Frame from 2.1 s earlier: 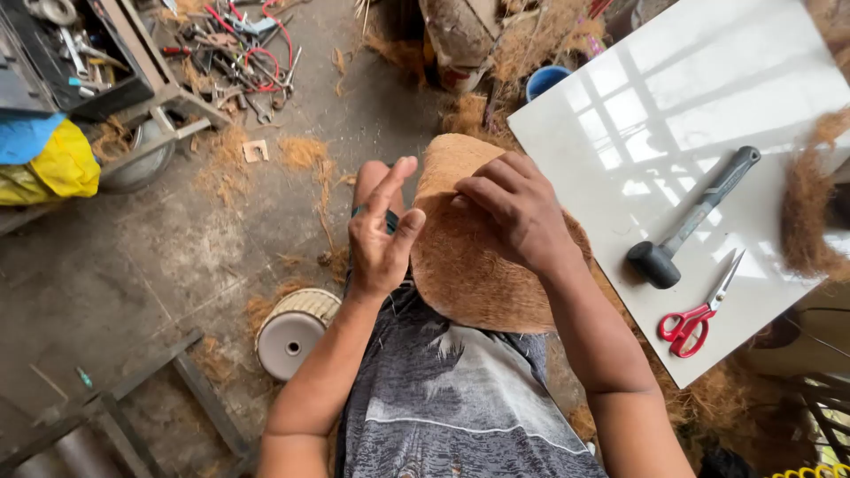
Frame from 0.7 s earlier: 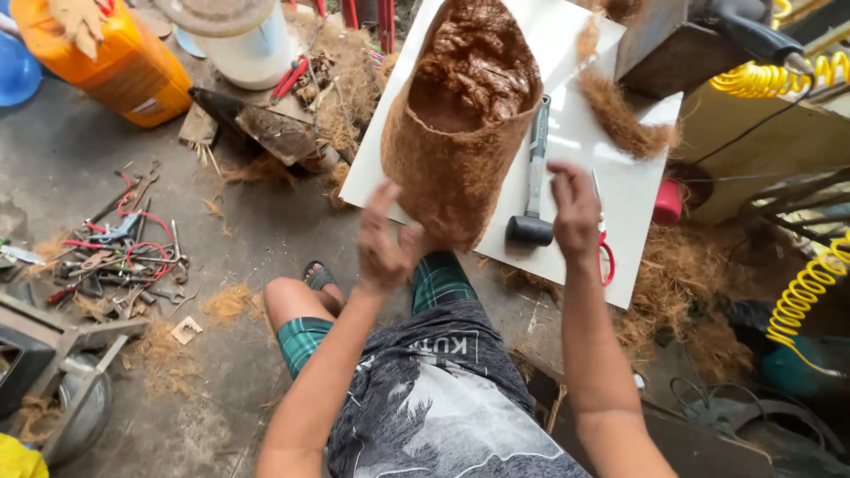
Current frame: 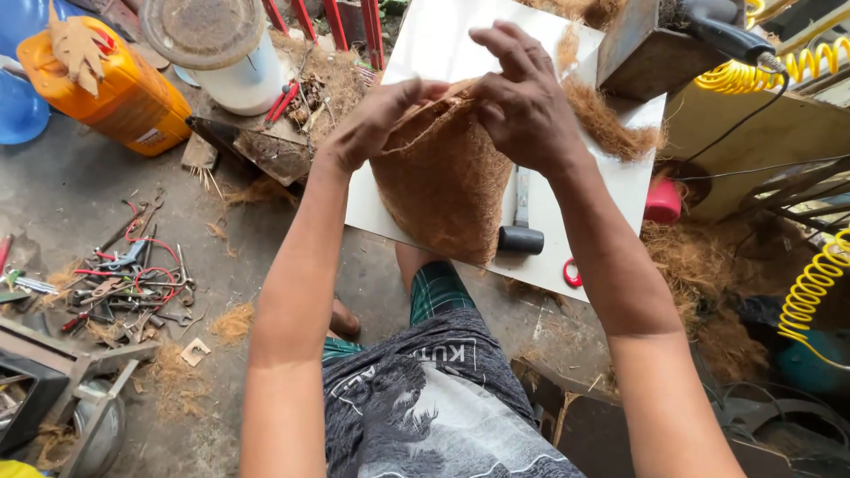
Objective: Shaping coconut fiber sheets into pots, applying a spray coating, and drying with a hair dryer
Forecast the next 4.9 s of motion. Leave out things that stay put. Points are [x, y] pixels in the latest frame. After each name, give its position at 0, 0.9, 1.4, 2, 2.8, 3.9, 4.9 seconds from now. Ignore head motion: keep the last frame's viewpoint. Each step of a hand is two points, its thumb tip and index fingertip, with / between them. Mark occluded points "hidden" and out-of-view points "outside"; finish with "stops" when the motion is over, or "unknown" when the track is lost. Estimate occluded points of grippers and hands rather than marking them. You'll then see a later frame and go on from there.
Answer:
brown coconut fiber pot: [442, 173] [391, 106] [407, 128] [396, 137] [422, 148] [408, 216] [320, 283]
left hand: [425, 82]/[456, 92] [355, 6]/[346, 36] [388, 61]/[352, 42] [306, 109]/[273, 49] [409, 257]/[374, 212] [367, 243]/[279, 198] [269, 322]/[211, 250]
right hand: [471, 104]/[476, 102] [542, 218]/[551, 203] [513, 248]/[519, 229] [536, 203]/[520, 177] [533, 178]/[523, 149] [486, 222]/[483, 176] [411, 256]/[413, 220]

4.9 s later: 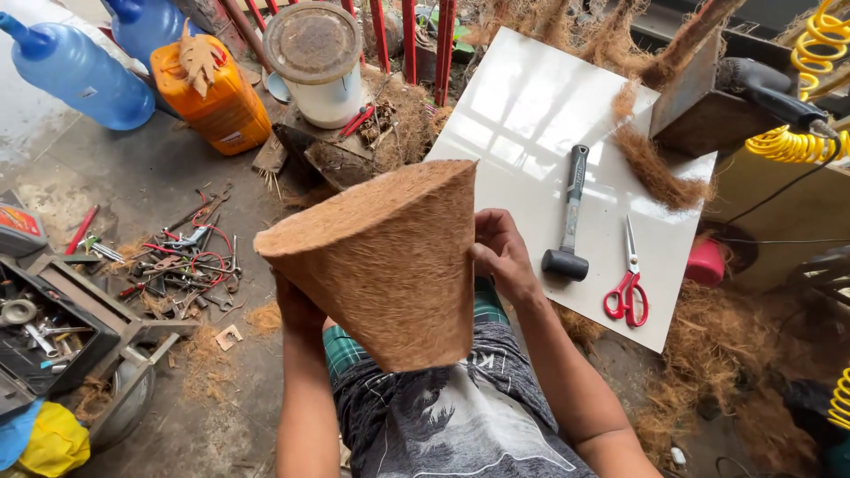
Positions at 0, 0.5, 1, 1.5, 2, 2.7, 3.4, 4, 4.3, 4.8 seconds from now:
brown coconut fiber pot: [385, 263] [386, 225] [402, 213] [393, 221] [388, 280] [356, 283] [352, 279] stops
left hand: [342, 284]/[303, 217] [337, 300]/[303, 228] [340, 316]/[298, 265] [345, 321]/[317, 294] [322, 290]/[288, 257] [373, 364]/[370, 356] [367, 348]/[371, 341] [365, 340]/[367, 333] [361, 334]/[365, 330] [359, 328]/[362, 324]
right hand: [471, 250]/[475, 220] [479, 197]/[466, 173] [490, 152]/[479, 133] [478, 145]/[475, 131] [401, 237]/[397, 225] [405, 345]/[409, 347] [389, 325]/[387, 325] [395, 321]/[390, 327] [391, 315]/[388, 323] [393, 309]/[396, 313]

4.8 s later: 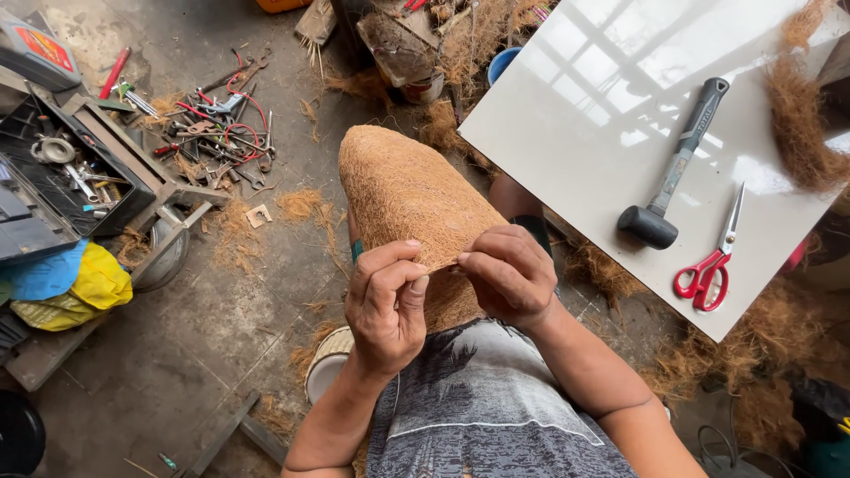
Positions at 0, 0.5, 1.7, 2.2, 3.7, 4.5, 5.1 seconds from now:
brown coconut fiber pot: [414, 212] [418, 211] [484, 174] [492, 101] [644, 65] [645, 110] [643, 127]
left hand: [421, 278]/[423, 271] [426, 273]/[427, 266] [387, 195]/[390, 165] [440, 143]/[407, 101] [580, 203]/[558, 151] [678, 24]/[701, 19] [692, 45]/[684, 37]
right hand: [459, 258]/[460, 263] [458, 262]/[457, 258] [659, 159]/[670, 153] [637, 132]/[637, 114] [654, 157]/[681, 132] [740, 38]/[741, 28] [745, 47]/[787, 14]

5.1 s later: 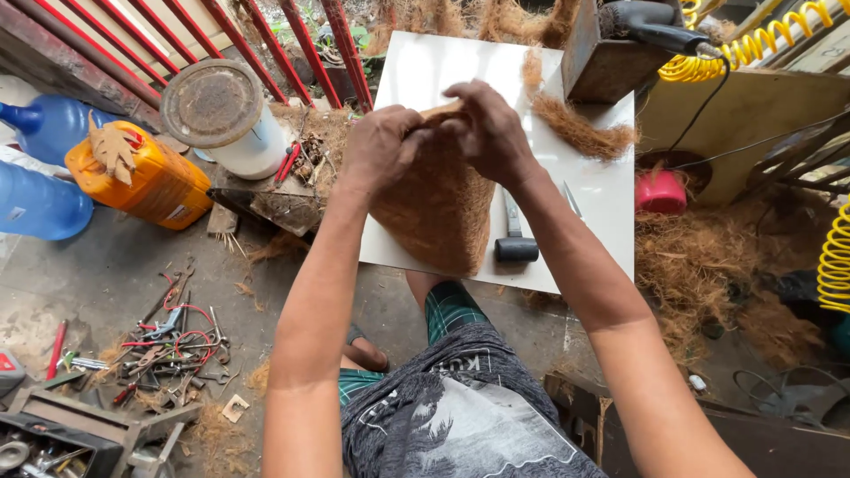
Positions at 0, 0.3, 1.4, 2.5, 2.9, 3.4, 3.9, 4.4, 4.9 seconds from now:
brown coconut fiber pot: [433, 193] [395, 173] [350, 163] [386, 170] [390, 164] [389, 166] [394, 170] stops
left hand: [427, 131]/[419, 129] [363, 99]/[356, 101] [248, 166]/[202, 133] [349, 190]/[324, 165] [354, 189]/[328, 161] [360, 194]/[332, 159] [361, 197]/[331, 157] [365, 198]/[335, 151] [366, 207]/[318, 140]
right hand: [450, 120]/[451, 97] [521, 172]/[528, 155] [395, 153]/[388, 110] [449, 135]/[446, 108] [451, 133]/[448, 106] [447, 139]/[444, 106] [452, 145]/[447, 113] [455, 149]/[448, 117] [455, 160]/[443, 99]

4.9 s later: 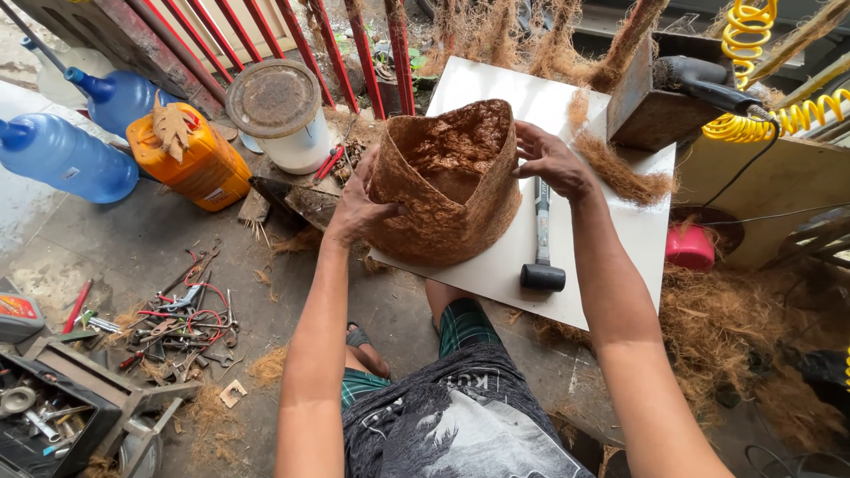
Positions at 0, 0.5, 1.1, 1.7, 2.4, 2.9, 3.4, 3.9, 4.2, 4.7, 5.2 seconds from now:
brown coconut fiber pot: [444, 183] [443, 181] [444, 183] [441, 186] [444, 162] [440, 163] [450, 164] [450, 154] [421, 154] [384, 173] [391, 163]
left hand: [410, 211]/[376, 142] [410, 208]/[375, 150] [404, 183]/[365, 137] [391, 131]/[382, 136] [346, 87]/[350, 93] [360, 97]/[358, 108] [390, 150]/[357, 114] [408, 198]/[387, 191] [391, 187]/[364, 183] [349, 206]/[364, 208] [348, 210]/[381, 200]
right hand: [503, 180]/[499, 122] [506, 184]/[503, 138] [523, 147]/[528, 122] [491, 106]/[530, 114] [533, 61]/[553, 76] [525, 81]/[535, 96] [570, 189]/[563, 209] [523, 264]/[523, 252] [496, 242]/[505, 226] [496, 243]/[497, 228] [449, 266]/[453, 245]

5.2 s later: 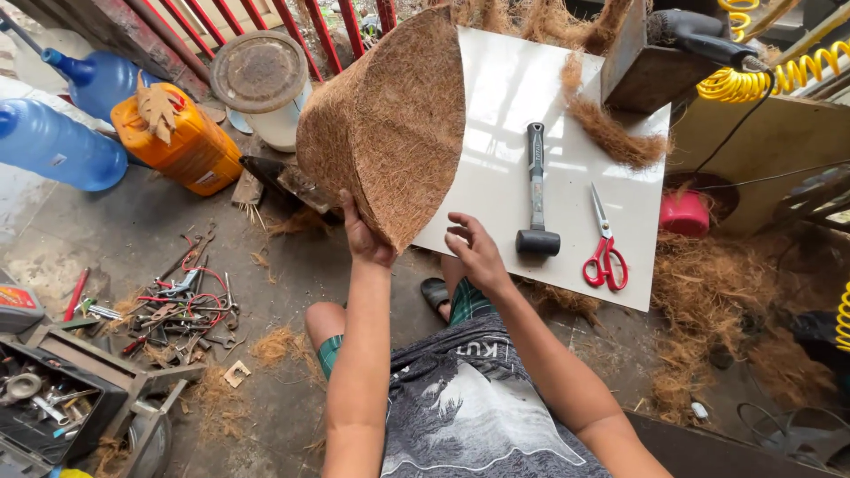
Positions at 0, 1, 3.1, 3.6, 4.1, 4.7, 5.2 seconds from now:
brown coconut fiber pot: [385, 130] [329, 141] outside outside outside outside outside
left hand: [343, 180]/[376, 170] [367, 201]/[338, 206] [409, 25]/[393, 29] outside/[387, 6] outside outside [476, 48]/[422, 50]
right hand: [447, 235]/[450, 214] [420, 207]/[434, 226] outside outside outside [727, 32]/[733, 32] [731, 51]/[719, 38]

